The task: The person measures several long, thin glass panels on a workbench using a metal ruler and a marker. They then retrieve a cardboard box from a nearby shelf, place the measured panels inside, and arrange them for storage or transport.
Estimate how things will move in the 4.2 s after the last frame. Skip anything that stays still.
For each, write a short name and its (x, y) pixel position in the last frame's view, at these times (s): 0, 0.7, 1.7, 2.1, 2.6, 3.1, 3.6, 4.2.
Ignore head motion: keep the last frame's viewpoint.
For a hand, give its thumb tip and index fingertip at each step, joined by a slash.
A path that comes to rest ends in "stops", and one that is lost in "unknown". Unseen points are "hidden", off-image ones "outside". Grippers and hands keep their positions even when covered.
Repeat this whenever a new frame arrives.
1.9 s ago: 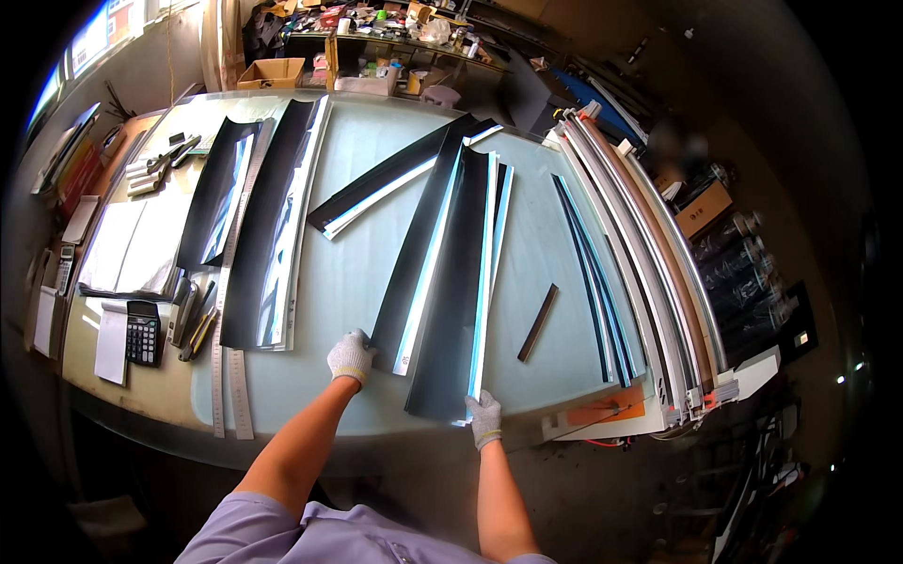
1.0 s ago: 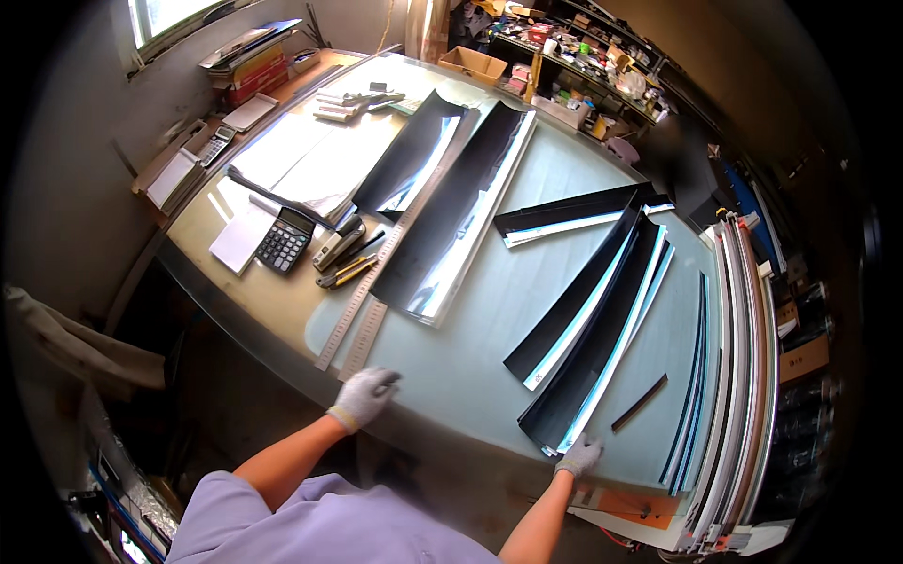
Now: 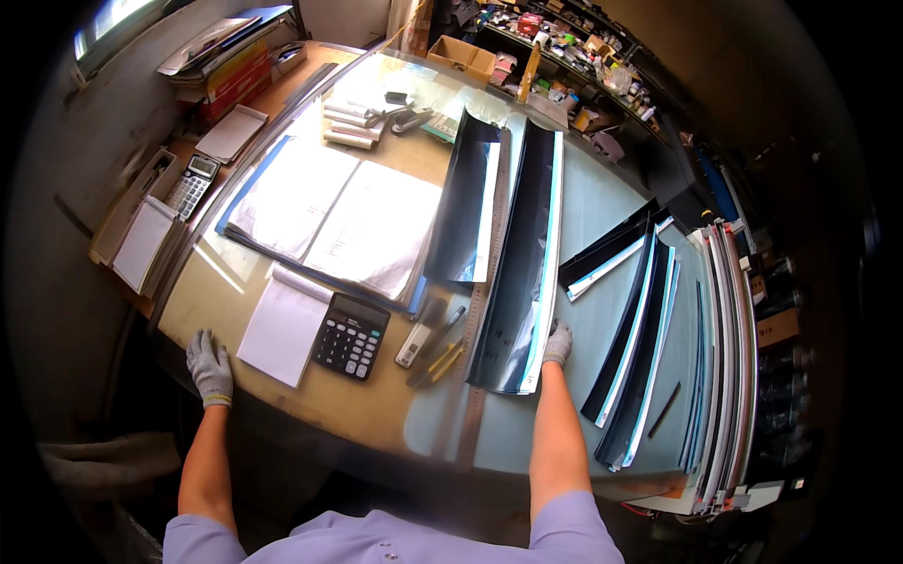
red and white pen: hidden (564, 350) hidden hidden (281, 393) (334, 394) (301, 324) (301, 329)
left hand: (220, 349)/(206, 332) (219, 343)/(205, 328) (237, 294)/(232, 279) (225, 294)/(221, 276) (237, 294)/(234, 271) (246, 329)/(257, 297) (252, 343)/(266, 314) (252, 345)/(265, 316)
right hand: (555, 329)/(559, 319) (556, 363)/(571, 353) (197, 183)/(212, 156) (136, 202)/(145, 191) (267, 373)/(279, 375) (325, 369)/(327, 365) (285, 307)/(287, 308) (283, 312)/(288, 316)

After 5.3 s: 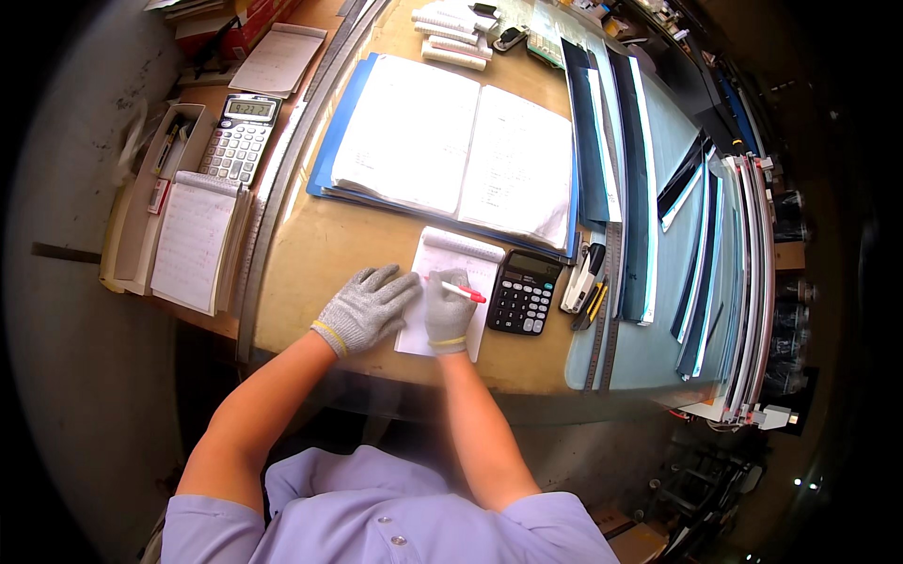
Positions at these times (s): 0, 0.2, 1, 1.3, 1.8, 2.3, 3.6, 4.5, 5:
red and white pen: (457, 289) (459, 291) (470, 291) (463, 292) (458, 289) (471, 289) (439, 286) (384, 275) (384, 275)
bunch of white notepads: (195, 241) (195, 241) (195, 241) (195, 241) (195, 241) (195, 241) (195, 241) (171, 238) (182, 223)
left hand: (402, 323)/(417, 287) (401, 324)/(417, 286) (401, 324)/(417, 288) (401, 324)/(416, 287) (401, 324)/(416, 287) (402, 325)/(419, 287) (399, 310)/(409, 275) (231, 262)/(204, 249) (220, 267)/(185, 252)
right hand: (431, 274)/(434, 281) (432, 274)/(435, 281) (439, 275)/(441, 281) (435, 275)/(437, 281) (431, 274)/(433, 281) (445, 272)/(443, 277) (436, 273)/(436, 256) (208, 265)/(188, 253) (230, 208)/(234, 203)

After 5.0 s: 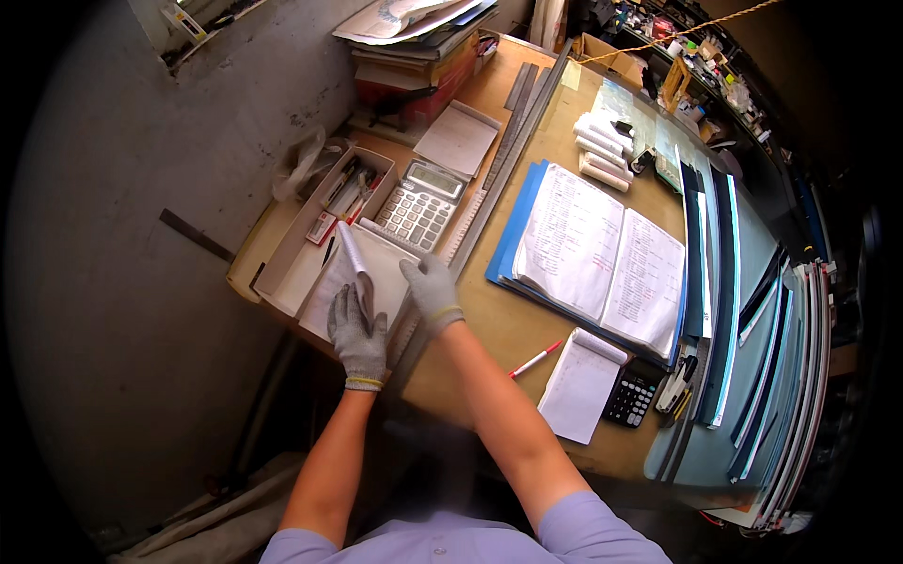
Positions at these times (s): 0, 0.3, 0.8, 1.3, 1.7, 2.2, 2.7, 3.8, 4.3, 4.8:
bunch of white notepads: (353, 265) (343, 271) (344, 272) (334, 273) (331, 273) (336, 272) (334, 273) (376, 296) (372, 290) (352, 284)
notepad with red handwriting: hidden hidden hidden hidden (388, 273) (388, 273) (379, 283) (481, 370) stops
left hand: (381, 317)/(346, 291) (368, 318)/(338, 297) (367, 316)/(338, 298) (365, 316)/(331, 301) (362, 316)/(333, 303) (369, 316)/(337, 298) (362, 319)/(327, 303) (442, 395)/(439, 379) (424, 322)/(423, 307) (443, 400)/(436, 371)
right hand: (407, 267)/(407, 263) (406, 268)/(405, 256) (372, 293)/(365, 278) (425, 274)/(420, 260) (383, 321)/(371, 299) (381, 325)/(367, 299) (401, 264)/(409, 253) (514, 393)/(528, 377) (518, 401)/(521, 387) (536, 362)/(536, 352)

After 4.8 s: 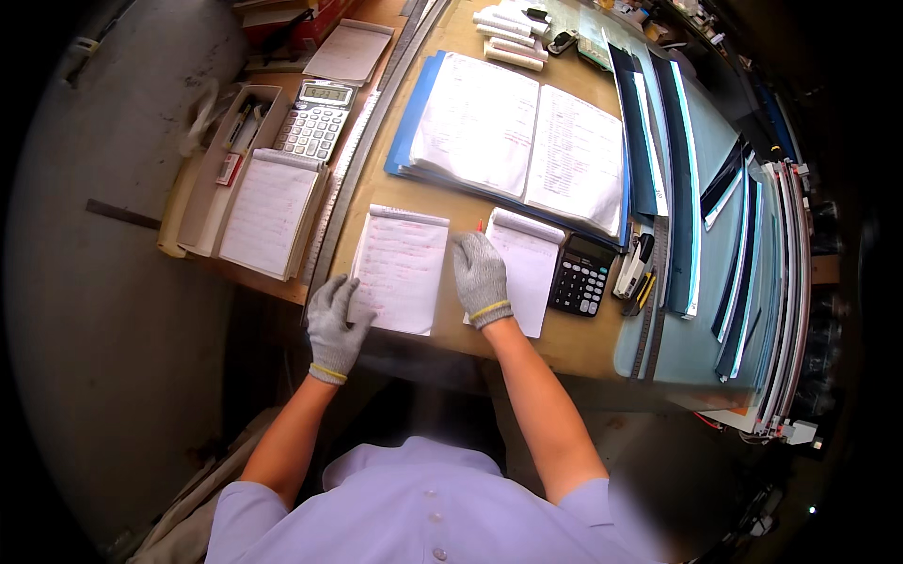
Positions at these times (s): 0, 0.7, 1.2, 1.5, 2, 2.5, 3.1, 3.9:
notepad with red handwriting: (401, 269) (403, 267) (380, 232) (290, 213) (271, 214) stops
left hand: (366, 309)/(351, 278) (379, 327)/(362, 293) (358, 314)/(343, 294) (362, 313)/(348, 293) (368, 315)/(346, 291) (356, 313)/(342, 292) (394, 321)/(375, 335) (642, 387)/(641, 379)
right hand: (455, 251)/(454, 240) (430, 263)/(435, 252) (416, 234)/(413, 223) (323, 208)/(328, 205) (297, 232)/(312, 217) (364, 284)/(375, 283) (566, 373)/(566, 383) (680, 399)/(679, 405)

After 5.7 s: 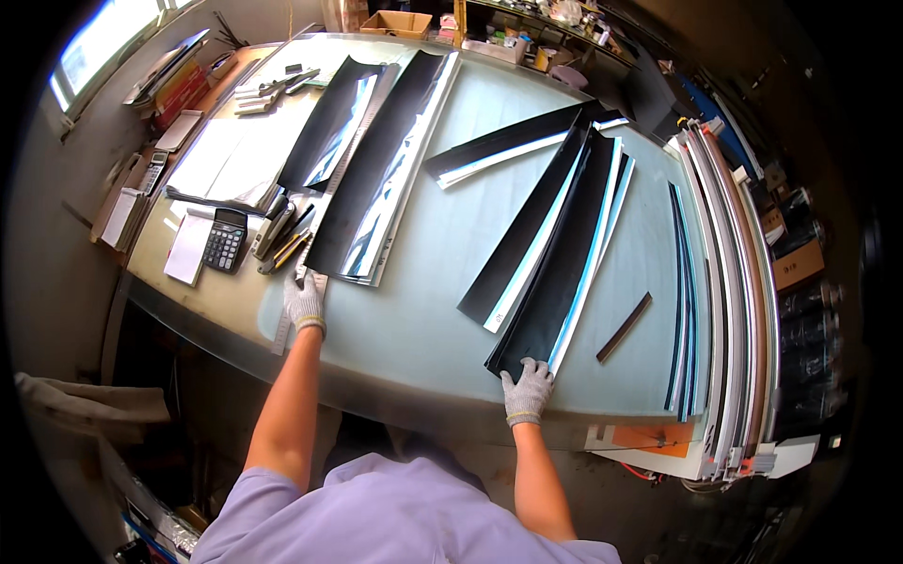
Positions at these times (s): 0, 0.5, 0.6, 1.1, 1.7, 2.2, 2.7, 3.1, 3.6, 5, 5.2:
left hand: (308, 273)/(295, 272) (324, 276)/(317, 270) (330, 284)/(322, 276) (337, 293)/(318, 276) (339, 294)/(317, 276) (339, 294)/(319, 277) (339, 294)/(319, 277) (339, 293)/(319, 276) (340, 294)/(319, 277) (473, 350)/(477, 333) (501, 340)/(498, 329)
right hand: (505, 374)/(526, 362) (505, 367)/(540, 351) (504, 366)/(542, 348) (508, 353)/(537, 346) (540, 348)/(549, 334) (484, 357)/(513, 336) (499, 351)/(512, 347) (514, 349)/(519, 354) (508, 350)/(523, 357) (530, 343)/(537, 348) (544, 338)/(549, 335)

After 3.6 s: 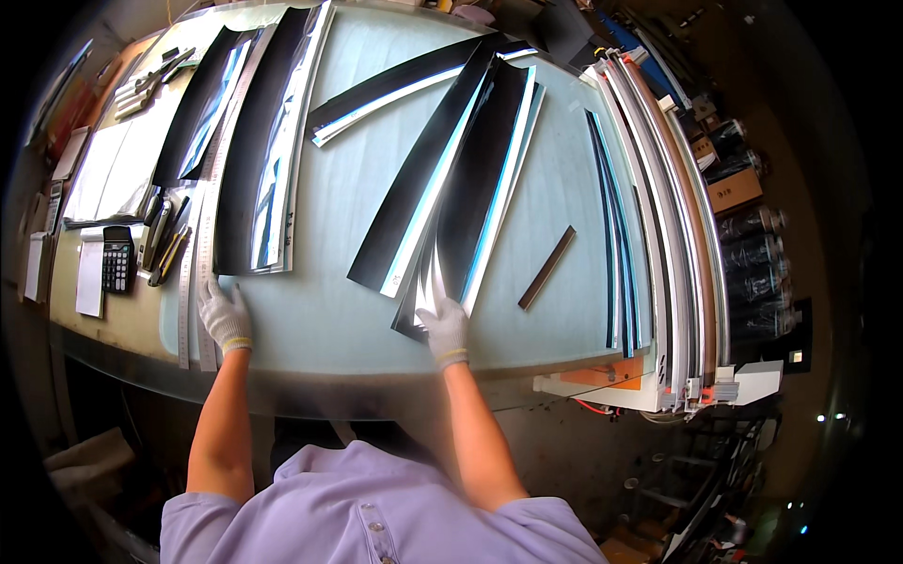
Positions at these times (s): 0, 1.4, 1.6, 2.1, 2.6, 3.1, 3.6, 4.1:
stack of long dark film strips: (477, 195) (477, 202) (477, 202) (472, 210) (473, 209) (474, 208) (475, 210) (486, 212)
left hand: (233, 286)/(208, 273) (375, 322)/(376, 303) (406, 304)/(403, 291) (399, 315)/(398, 307) (398, 314)/(398, 306) (416, 328)/(404, 318) stops
right hand: (419, 311)/(437, 317) (439, 301)/(449, 305) (452, 295)/(459, 291) (502, 304)/(497, 286) (425, 319)/(442, 316) (434, 325)/(448, 294) (459, 323)/(477, 295) (521, 318)/(519, 318)

